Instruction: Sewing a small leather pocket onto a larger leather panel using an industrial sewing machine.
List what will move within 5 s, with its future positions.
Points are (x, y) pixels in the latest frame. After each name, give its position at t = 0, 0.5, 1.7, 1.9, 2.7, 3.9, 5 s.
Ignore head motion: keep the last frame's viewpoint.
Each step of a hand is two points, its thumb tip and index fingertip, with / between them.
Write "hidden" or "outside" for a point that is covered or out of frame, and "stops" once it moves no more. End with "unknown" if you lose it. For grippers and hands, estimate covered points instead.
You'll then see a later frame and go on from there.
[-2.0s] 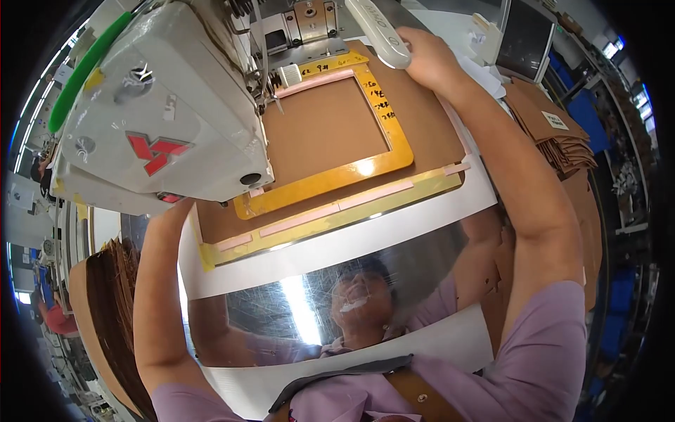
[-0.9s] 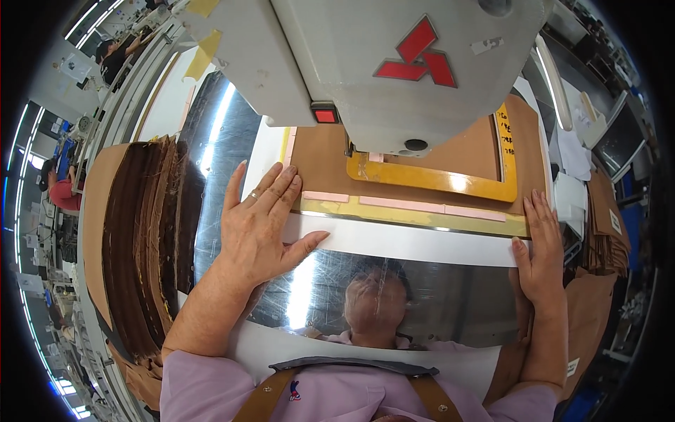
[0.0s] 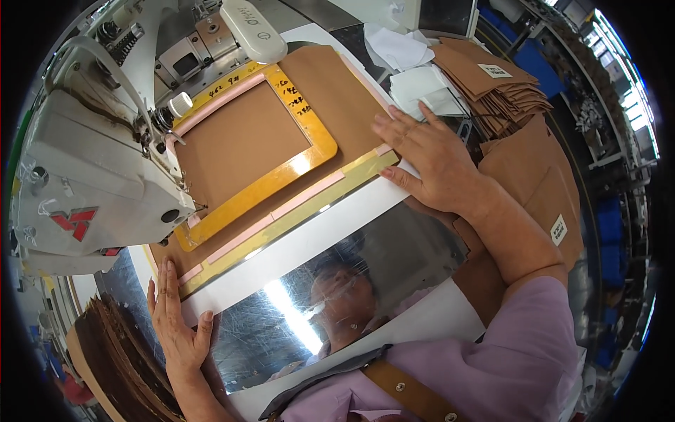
large brown leather panel: (264, 153) (265, 149) (240, 163) (238, 146) (243, 145) (251, 158) (251, 158)
left hand: (210, 307)/(170, 264) (206, 304)/(168, 263) (188, 266)/(157, 231) (188, 254)/(156, 224) (191, 272)/(159, 243) (178, 296)/(174, 291) (179, 293)/(175, 287)
right hand: (385, 168)/(382, 128) (384, 173)/(381, 133) (377, 153)/(370, 109) (365, 148)/(358, 101) (363, 125)/(370, 112) (414, 88)/(421, 80) (466, 92)/(467, 62)

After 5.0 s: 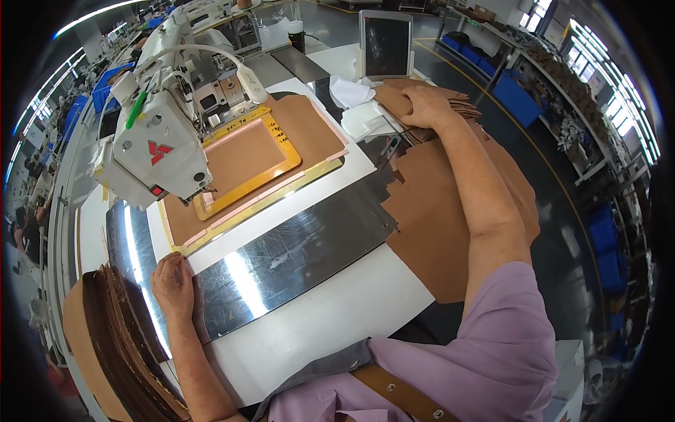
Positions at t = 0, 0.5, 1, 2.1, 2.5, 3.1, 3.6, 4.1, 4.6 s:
small brown pocket with white label: (406, 98) (404, 96) (397, 99) (297, 241) (291, 231) (247, 170) (248, 167) (246, 164) (242, 168)
left hand: (182, 263)/(179, 259) (181, 262)/(179, 259) (181, 263)/(178, 259) (254, 261)/(245, 232) (227, 249)/(219, 244) (201, 161)/(200, 157) (181, 163)/(179, 168) (203, 157)/(199, 158) (206, 170)/(204, 156)
right hand: (405, 117)/(406, 95) (402, 112)/(400, 98) (405, 91)/(406, 89) (288, 217)/(290, 196) (288, 199)/(290, 194) (238, 147)/(241, 140) (259, 126)/(266, 123) (265, 123)/(267, 120) (224, 179)/(227, 157)

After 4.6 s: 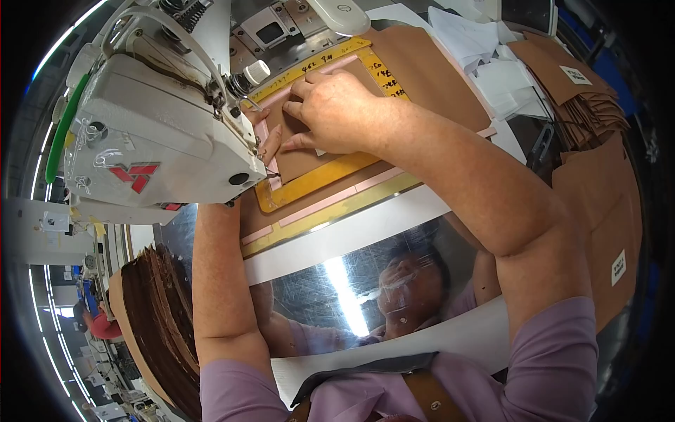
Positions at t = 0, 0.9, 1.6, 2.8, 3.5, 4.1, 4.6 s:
large brown leather panel: (348, 135) (331, 150) (331, 147) (328, 142) (328, 143) (335, 171) (347, 200)
small brown pocket with white label: (322, 132) (326, 123) (326, 121) (333, 117) (336, 113) (345, 141) (360, 166)
left hand: (269, 130)/(264, 112) (293, 212)/(285, 179) (306, 208)/(288, 177) (335, 207)/(299, 172) (333, 202)/(296, 171) (344, 248)/(313, 206) (356, 286)/(325, 241)
right hand: (294, 146)/(300, 112) (287, 146)/(287, 101) (293, 169)/(281, 118) (290, 134)/(279, 114) (287, 123)/(282, 109) (302, 149)/(287, 137) (316, 174)/(306, 150)

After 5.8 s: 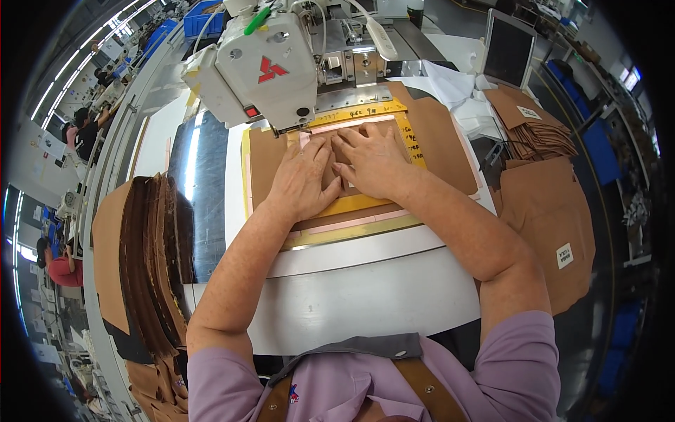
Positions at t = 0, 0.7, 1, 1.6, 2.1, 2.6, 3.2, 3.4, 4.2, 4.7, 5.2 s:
large brown leather panel: (361, 164) (361, 163) (357, 165) (351, 165) (334, 169) (314, 172) (289, 178) (290, 175) (292, 182) (285, 183) (286, 182)
small brown pocket with white label: (359, 165) (359, 161) (358, 161) (352, 162) (333, 166) (310, 171) (281, 178) (281, 177) (281, 178) stops
left hand: (338, 178)/(329, 147) (338, 181)/(330, 145) (337, 181)/(330, 147) (331, 181)/(326, 147) (312, 182)/(302, 153) (288, 184)/(278, 154) (269, 185)/(254, 159) (285, 175)/(273, 155) (313, 170)/(313, 145) (320, 173)/(315, 141) (316, 179)/(315, 150)
right hand: (339, 166)/(340, 137) (369, 159)/(380, 134) (368, 160)/(377, 130) (360, 160)/(365, 130) (342, 165)/(348, 132) (333, 165)/(345, 133) (310, 172)/(321, 143) (309, 170)/(319, 142) (326, 174)/(322, 149) (339, 189)/(329, 182) (342, 202)/(333, 198)

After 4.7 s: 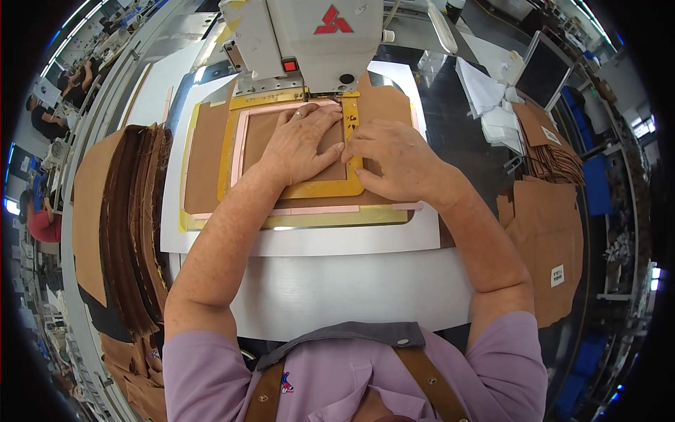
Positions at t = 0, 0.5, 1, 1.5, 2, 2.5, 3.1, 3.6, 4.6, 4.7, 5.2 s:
large brown leather panel: (301, 153) (302, 152) (303, 151) (302, 143) (305, 123) (306, 106) (295, 93) (291, 91) (367, 89) stops
small brown pocket with white label: (294, 146) (294, 147) (295, 145) (296, 140) (299, 119) (298, 103) (294, 91) (294, 91) (294, 91) (294, 91) (376, 85)
left hand: (339, 148)/(338, 113) (334, 154)/(338, 123) (338, 162)/(339, 133) (337, 155)/(341, 125) (336, 148)/(341, 133) (331, 143)/(330, 116) (311, 174)/(293, 126) (315, 241)/(291, 195) (295, 197)/(280, 163) (288, 161)/(272, 133) (287, 120)/(282, 105)
right hand: (362, 170)/(352, 160) (361, 183)/(352, 178) (355, 187)/(352, 179) (355, 178)/(348, 169) (352, 160)/(348, 144) (351, 138)/(352, 119) (349, 121)/(349, 101) (362, 113)/(374, 86) (439, 118)/(457, 100) (438, 117)/(456, 100) (438, 118)/(441, 103)

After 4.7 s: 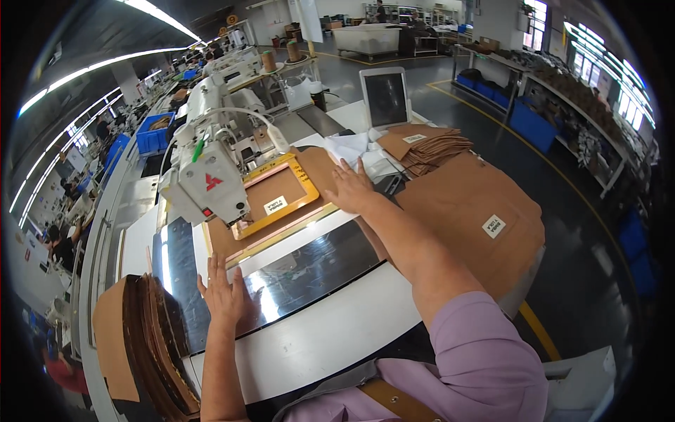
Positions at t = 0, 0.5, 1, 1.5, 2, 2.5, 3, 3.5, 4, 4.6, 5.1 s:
large brown leather panel: (269, 200) (270, 200) (284, 221) (292, 263) (283, 263) (316, 281) (316, 281) (318, 274) (349, 285) (349, 316) (344, 314)
small brown pocket with white label: (271, 196) (270, 197) (286, 223) (297, 267) (292, 265) (324, 277) (325, 280) (322, 278) (357, 294) (360, 328) (356, 327)
left hand: (237, 272)/(221, 259) (230, 248)/(223, 239) (240, 277)/(232, 284) (281, 348)/(261, 324) (267, 339)/(263, 332) (303, 343)/(293, 333) (290, 313)/(268, 294) (311, 364)/(291, 335) (327, 372)/(315, 373) (327, 390)/(311, 391) (324, 389)/(309, 391)
right hand: (327, 192)/(336, 169) (326, 192)/(325, 180) (348, 198)/(354, 196) (361, 226)/(372, 205) (350, 223)/(358, 214) (380, 219)/(382, 211) (385, 224)/(387, 213) (382, 221)/(384, 211) (406, 219)/(404, 207) (444, 277)/(448, 268) (435, 266)/(433, 256)

